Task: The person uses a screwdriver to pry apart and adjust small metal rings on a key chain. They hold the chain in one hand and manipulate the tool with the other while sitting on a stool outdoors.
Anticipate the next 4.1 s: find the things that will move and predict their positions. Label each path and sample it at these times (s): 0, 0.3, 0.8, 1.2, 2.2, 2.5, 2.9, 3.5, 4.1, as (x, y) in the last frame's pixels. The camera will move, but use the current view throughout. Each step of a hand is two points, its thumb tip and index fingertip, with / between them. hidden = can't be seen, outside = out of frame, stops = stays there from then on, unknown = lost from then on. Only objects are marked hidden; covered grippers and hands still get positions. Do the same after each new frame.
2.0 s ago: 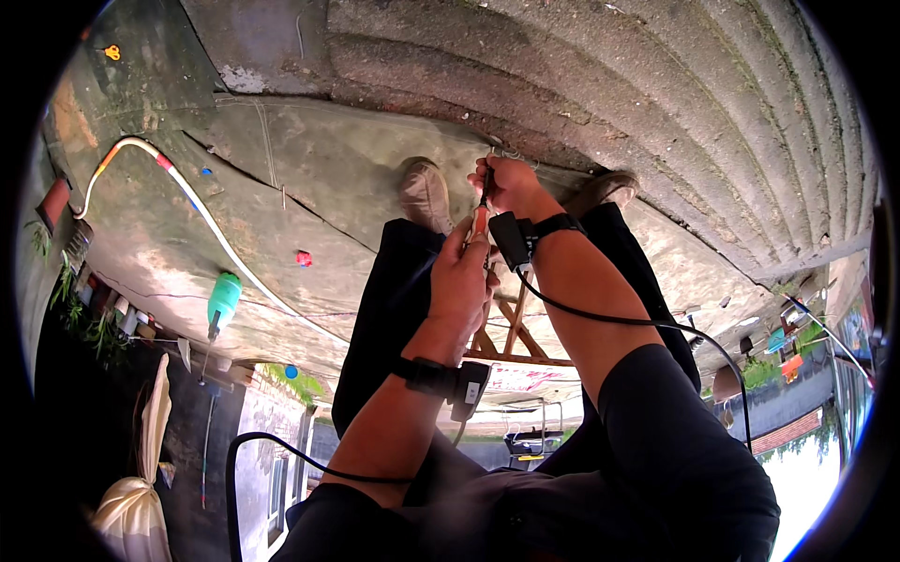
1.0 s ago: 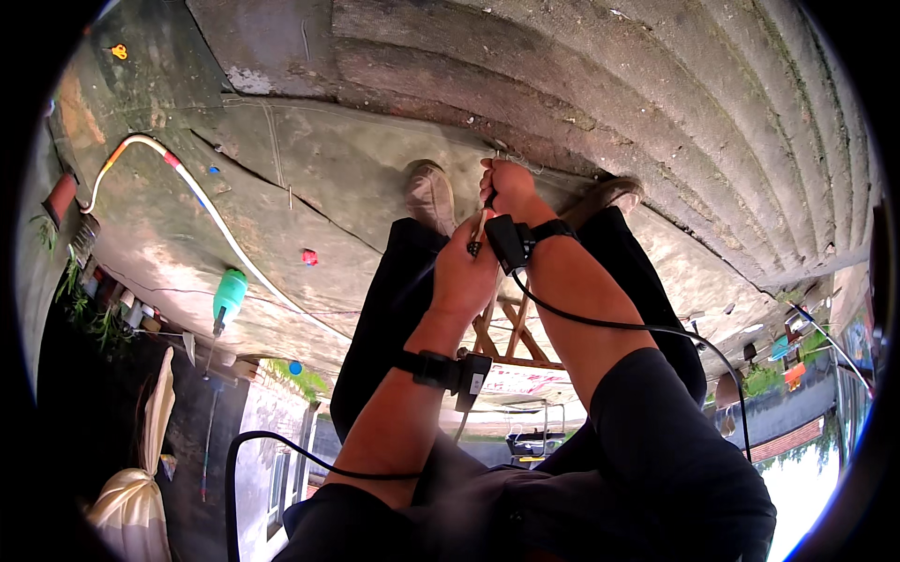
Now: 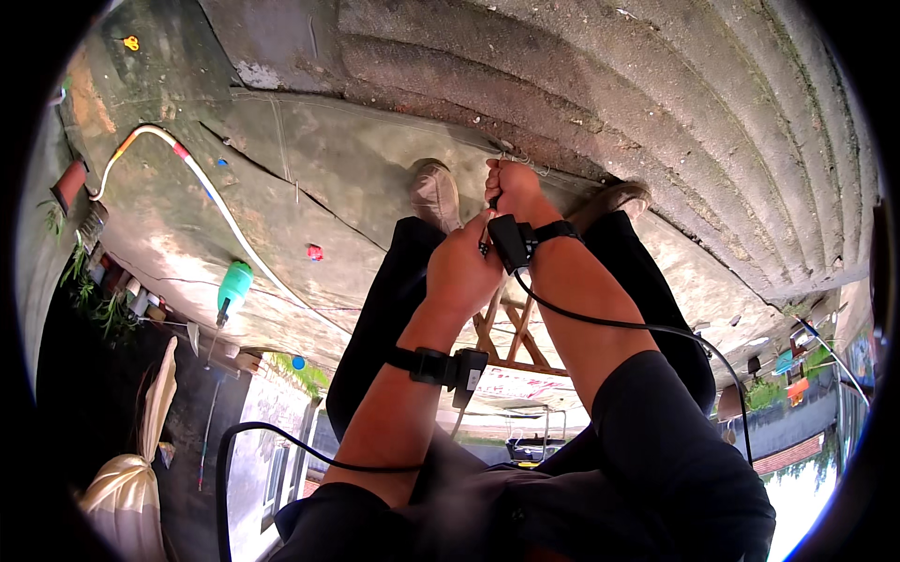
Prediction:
left hand: (495, 242)/(488, 211) (489, 233)/(487, 212) (485, 242)/(479, 207) (494, 251)/(487, 220) (490, 237)/(481, 207) (489, 239)/(478, 217) (487, 247)/(475, 216) (488, 237)/(472, 224) (480, 228)/(476, 228)

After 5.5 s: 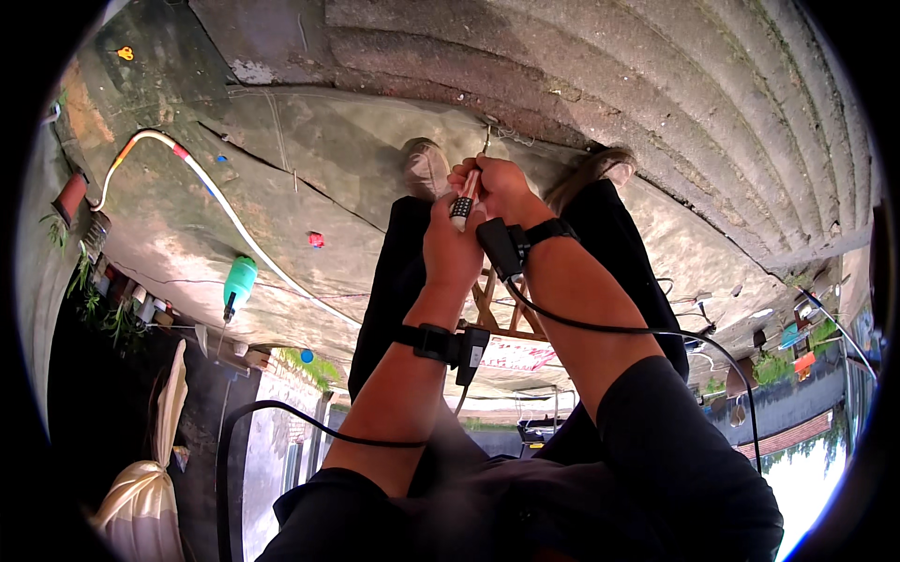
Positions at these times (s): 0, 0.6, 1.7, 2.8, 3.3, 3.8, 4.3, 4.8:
left hand: (470, 203)/(460, 196) (473, 205)/(455, 192) (476, 203)/(474, 206) (473, 208)/(483, 210) (475, 204)/(469, 203) (474, 201)/(471, 202) (480, 207)/(480, 211) (479, 204)/(472, 203)
right hand: (479, 154)/(464, 164) (478, 158)/(466, 169) (480, 167)/(474, 186) stops

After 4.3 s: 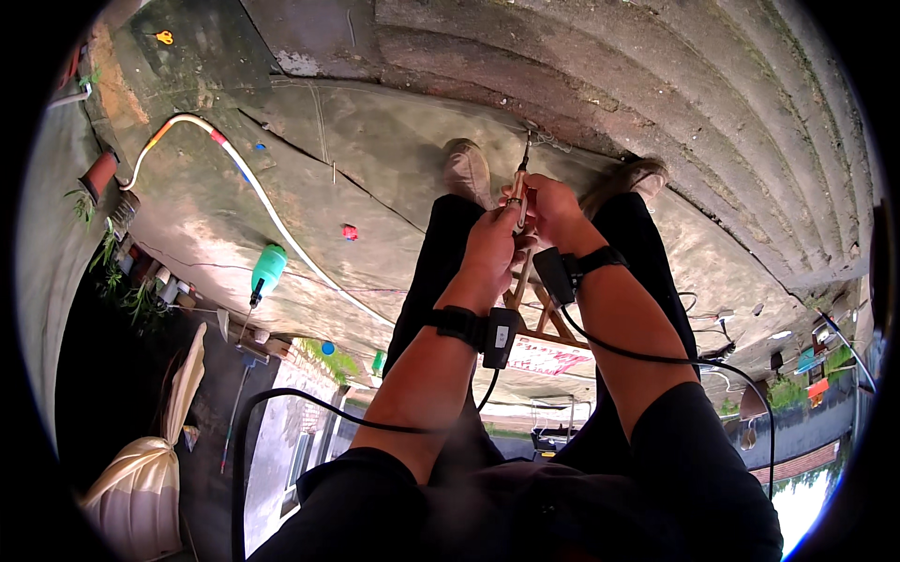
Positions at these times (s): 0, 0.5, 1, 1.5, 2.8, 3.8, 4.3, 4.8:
screwdriver with stars-and-stripes handle: (519, 190) (511, 193) (511, 187) (512, 193) (523, 172) (521, 152) (531, 161) (538, 169)
left hand: (519, 208)/(518, 212) (518, 206)/(510, 204) (515, 207)/(513, 211) (520, 212)/(507, 207) (532, 190)/(509, 175) (531, 160)/(502, 146) (531, 167)/(510, 151) (539, 180)/(518, 165)
right hand: (523, 173)/(517, 184) (517, 173)/(512, 183) (513, 169)/(509, 183) (515, 170)/(512, 186) (557, 92)/(560, 98) (687, 359)/(702, 315) (716, 342)/(729, 300) (707, 334)/(721, 291)

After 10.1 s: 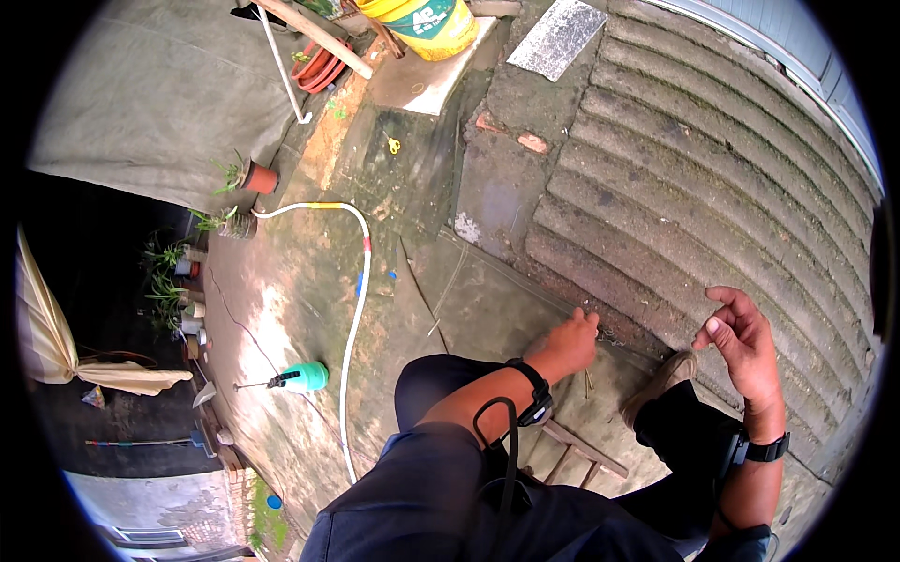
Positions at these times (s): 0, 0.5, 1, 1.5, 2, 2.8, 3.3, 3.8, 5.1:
screwdriver with stars-and-stripes handle: (597, 331) (596, 330) (597, 332) hidden hidden (594, 331) (594, 332) (590, 335) (577, 339)
left hand: (598, 338)/(587, 326) (595, 331)/(583, 327) (592, 337)/(583, 329) (594, 332)/(583, 325) (601, 334)/(587, 324) (596, 332)/(584, 325) (593, 335)/(584, 329) (591, 337)/(582, 334) (581, 347)/(574, 342)

